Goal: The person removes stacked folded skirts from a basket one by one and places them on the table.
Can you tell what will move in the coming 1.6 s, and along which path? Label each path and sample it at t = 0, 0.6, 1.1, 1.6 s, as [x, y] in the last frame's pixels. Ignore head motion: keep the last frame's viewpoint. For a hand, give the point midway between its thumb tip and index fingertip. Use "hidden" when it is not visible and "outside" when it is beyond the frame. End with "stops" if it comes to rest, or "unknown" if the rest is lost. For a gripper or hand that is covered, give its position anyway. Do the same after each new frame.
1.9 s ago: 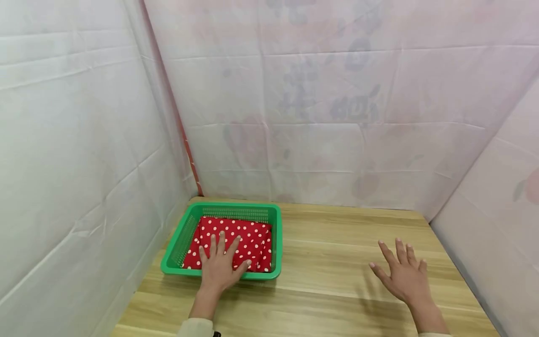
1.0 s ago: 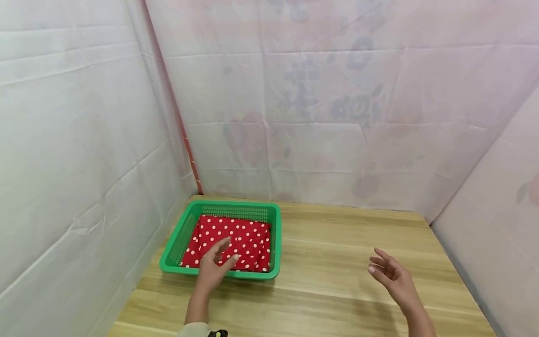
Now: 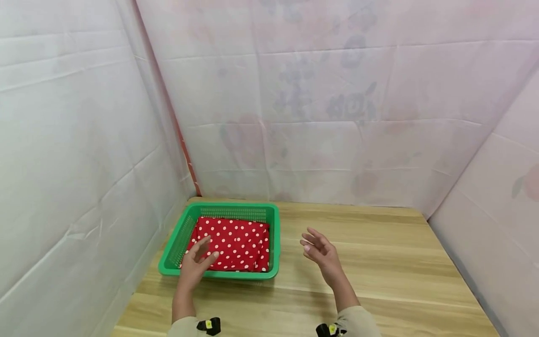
left hand: [217, 248] [200, 245] stops
right hand: [313, 241] [282, 242] [265, 241] [258, 244]

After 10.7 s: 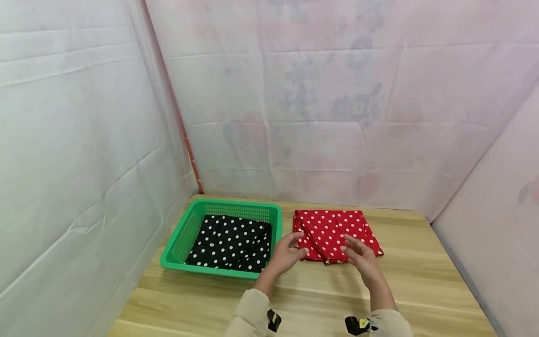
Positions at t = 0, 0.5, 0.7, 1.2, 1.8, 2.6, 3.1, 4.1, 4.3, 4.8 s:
left hand: [312, 243] [291, 240] [284, 240] [261, 236] [240, 233] [219, 236] [208, 238] [210, 241] [210, 242] [205, 239]
right hand: [350, 243] [327, 241] [318, 240] [293, 234] [275, 230] [261, 236] [257, 245] [254, 248] [252, 247] [256, 243]

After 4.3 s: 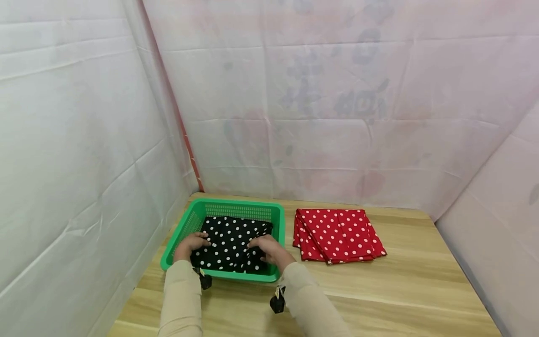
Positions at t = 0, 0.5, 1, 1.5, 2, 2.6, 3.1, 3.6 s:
black polka-dot folded skirt: [233, 244] [231, 244] [228, 243] [230, 240] [232, 242] [238, 244] [260, 252] [279, 255]
left hand: [211, 242] [206, 240] [203, 237] [200, 238] [201, 240] [206, 243] [225, 250] [242, 252]
right hand: [253, 248] [257, 244] [261, 239] [266, 232] [268, 230] [274, 235] [299, 244] [319, 247]

